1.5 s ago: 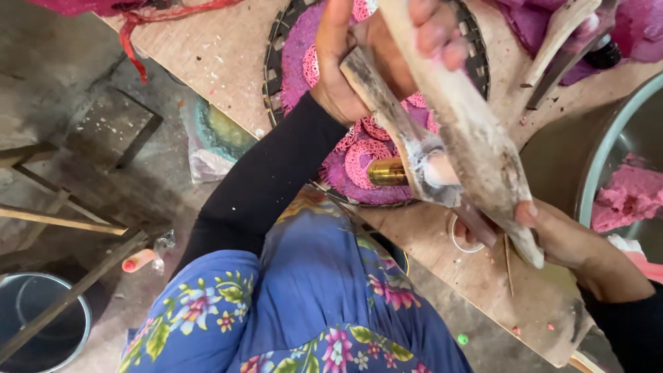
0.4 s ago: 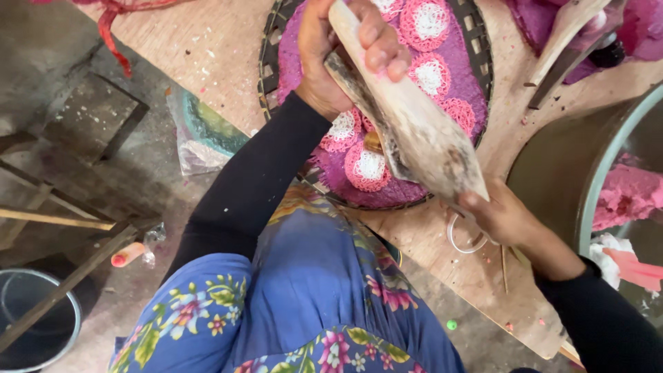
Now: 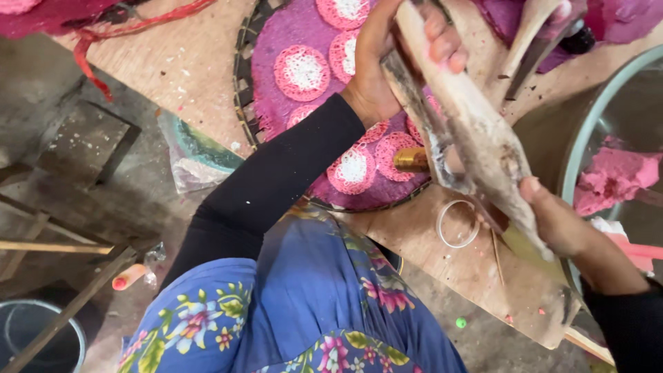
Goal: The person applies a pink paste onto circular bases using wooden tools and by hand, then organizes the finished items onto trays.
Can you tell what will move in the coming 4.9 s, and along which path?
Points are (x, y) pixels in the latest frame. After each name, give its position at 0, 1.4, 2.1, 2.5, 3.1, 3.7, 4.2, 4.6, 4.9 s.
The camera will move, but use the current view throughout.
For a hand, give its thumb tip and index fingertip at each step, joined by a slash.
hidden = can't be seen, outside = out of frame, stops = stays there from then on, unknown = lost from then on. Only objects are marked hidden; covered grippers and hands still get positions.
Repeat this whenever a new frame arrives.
wooden dough press with gold nozzle: (466, 140) (574, 171) (571, 173) (512, 132) (425, 148) (412, 147) (467, 112) (504, 22) (478, 19)
woven tray of pink and white crackers: (342, 93) (343, 87) (326, 86) (318, 103) (319, 96) (319, 96) (319, 96) (319, 96) (318, 91)
left hand: outside/(428, 31) (416, 189)/(422, 162) (367, 218)/(368, 208) (373, 209)/(360, 146) (314, 6)/(360, 70) (310, 38)/(337, 79) (318, 37)/outside (155, 149)/(168, 147) (232, 178)/(247, 181)
right hand: (528, 182)/(491, 189) (618, 244)/(518, 199) (617, 256)/(509, 199) (578, 219)/(489, 174) (495, 177)/(453, 200) (471, 172)/(466, 212) (521, 191)/(484, 142) (482, 87)/(516, 81) (469, 69)/(516, 51)

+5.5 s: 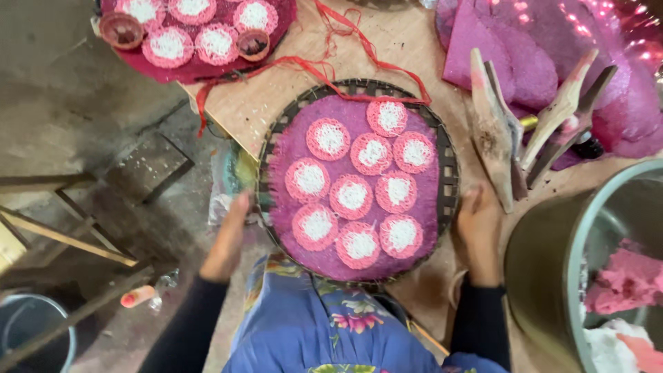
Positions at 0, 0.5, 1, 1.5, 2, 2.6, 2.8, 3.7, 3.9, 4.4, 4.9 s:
woven tray of pink and white crackers: (357, 181) (346, 213) (247, 266) (213, 291) (237, 176) outside (229, 19) outside stops
left hand: (241, 203)/(257, 195) (241, 246)/(252, 250) (159, 333)/(173, 330) (138, 354)/(153, 349) (118, 240)/(133, 240) (104, 12)/(113, 29) (129, 42)/(131, 59) outside (11, 197)/outside (37, 202)/(3, 183) (131, 152)/(116, 131)
right hand: (472, 190)/(482, 179) (443, 192)/(443, 181) (355, 195)/(350, 183) (322, 218)/(318, 206) (376, 133)/(371, 121) outside outside outside outside outside outside

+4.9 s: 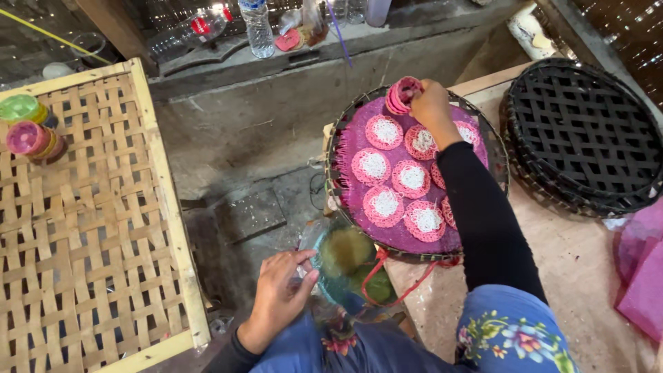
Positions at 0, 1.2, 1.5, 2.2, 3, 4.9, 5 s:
black woven lattice tray: (585, 130) (585, 130) (585, 130) (585, 130) (585, 130) (629, 149) (639, 164)
small bright pink cup: (401, 99) (490, 135) (505, 131) (505, 131) (501, 131) (486, 163) (486, 163)
small bright pink cup: (404, 95) (497, 132) (531, 150) (464, 247) (461, 242) stops
small reddish-pink cup: (408, 90) (505, 129) (542, 150) (471, 242) (334, 158) stops
left hand: (314, 275)/(311, 254) (315, 271)/(313, 253) (318, 266)/(316, 249) (312, 271)/(311, 252) (280, 267)/(258, 246) (326, 310)/(326, 295) (322, 315)/(322, 299)
right hand: (413, 87)/(409, 89) (512, 126)/(509, 124) (554, 149)/(544, 142) (474, 231)/(475, 223) (497, 107)/(508, 99) (659, 152)/outside outside

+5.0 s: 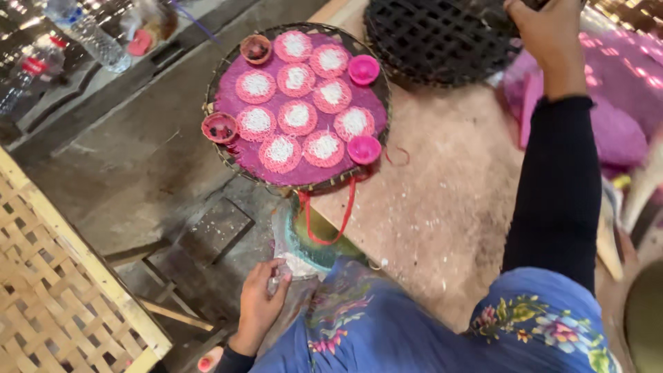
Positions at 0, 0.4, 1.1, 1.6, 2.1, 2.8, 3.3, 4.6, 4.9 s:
wooden dough press with gold nozzle: (611, 228) (611, 228) (611, 228) (611, 228) (611, 228) (611, 228) (611, 228) (546, 263) (550, 268)
black woven lattice tray: (497, 12) (455, 220) (502, 272) (503, 266) (499, 268) (499, 268) (486, 268) (495, 269) (495, 269)
round purple plastic liner sheet: (601, 130) (601, 130) (601, 130) (597, 71) outside (499, 258) (476, 264) (494, 270) (494, 270)
left hand: (288, 277)/(282, 264) (291, 302)/(285, 306) (490, 255)/(495, 226) (462, 254)/(466, 234) (474, 204)/(452, 163) (429, 209)/(411, 206) (419, 214)/(421, 182) (495, 286)/(500, 228) (495, 271)/(508, 249)
right hand: (510, 8)/outside (473, 306)/(500, 291) (610, 189)/(615, 185) (636, 62)/(642, 59) outside (609, 274)/(615, 269) (566, 267)/(580, 263) (526, 317)/(542, 287) (523, 347)/(526, 316)

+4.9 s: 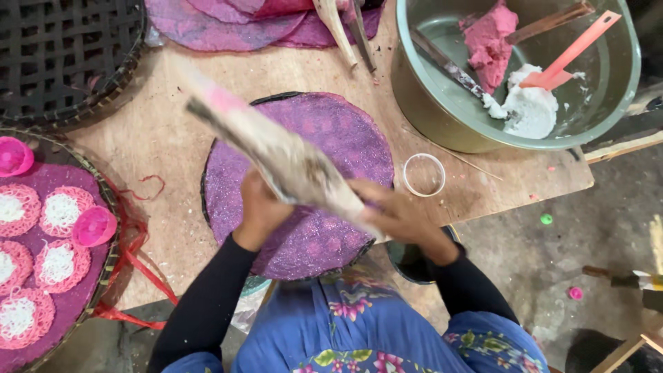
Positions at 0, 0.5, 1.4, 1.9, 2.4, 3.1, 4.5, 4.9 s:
wooden dough press with gold nozzle: (290, 164) (199, 40) (165, 79) (165, 79) (165, 79) hidden hidden hidden
wooden dough press with black nozzle: (342, 19) (342, 19) outside (411, 53) (407, 130) (264, 208) (280, 213) (284, 196)
black woven lattice tray: (296, 186) (296, 186) (300, 181) (310, 174) (314, 172) (296, 183) stops
round purple plastic liner sheet: (300, 186) (300, 186) (300, 186) (305, 175) stops
white plastic ring mold: (424, 174) (426, 167) (268, 229) stops
left hand: (304, 182)/(295, 158) (227, 62)/(209, 58) (214, 198)/(208, 201) (274, 210)/(237, 175) (233, 191)/(209, 186) (77, 192)/(159, 119) (163, 190)/(196, 195) (176, 177)/(205, 186)
right hand: (364, 211)/(352, 187) (432, 193)/(430, 185) (342, 36)/(368, 17) (389, 89)/(407, 45) (397, 207)/(396, 158) (373, 204)/(352, 206) (357, 198)/(380, 216) (362, 195)/(394, 199)

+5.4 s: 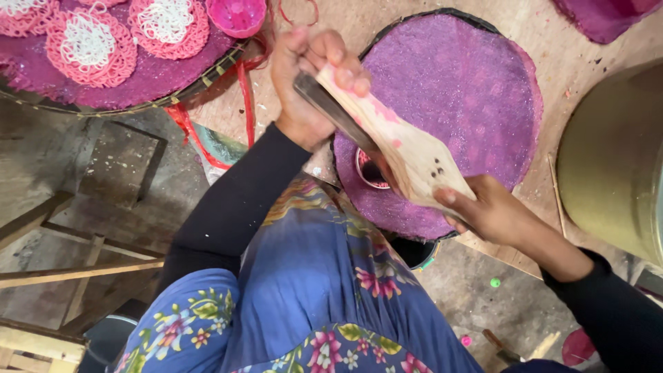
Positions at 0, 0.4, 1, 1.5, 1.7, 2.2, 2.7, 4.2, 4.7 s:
wooden dough press with black nozzle: (399, 150) (466, 143) (412, 107) (407, 109) (436, 143) (492, 203) (446, 186) (450, 183) (459, 186)
white plastic ring mold: (379, 165) (379, 165) (382, 164) (418, 198) (414, 201) (414, 201) (414, 201) (414, 201) (417, 206)
left hand: (300, 28)/(332, 63) (393, 165)/(452, 96) (418, 145)/(421, 93) (411, 155)/(412, 108) (429, 174)/(439, 142) (461, 46)/(500, 90) (410, 51)/(416, 100) (428, 136)/(447, 127) (402, 194)/(402, 186)
right hand: (440, 192)/(455, 219) (504, 206)/(488, 218) (370, 184)/(387, 128) (401, 218)/(417, 169) (507, 221)/(484, 169) (525, 250)/(470, 249) (462, 227)/(453, 253) (468, 239)/(462, 242) (469, 245)/(455, 242)

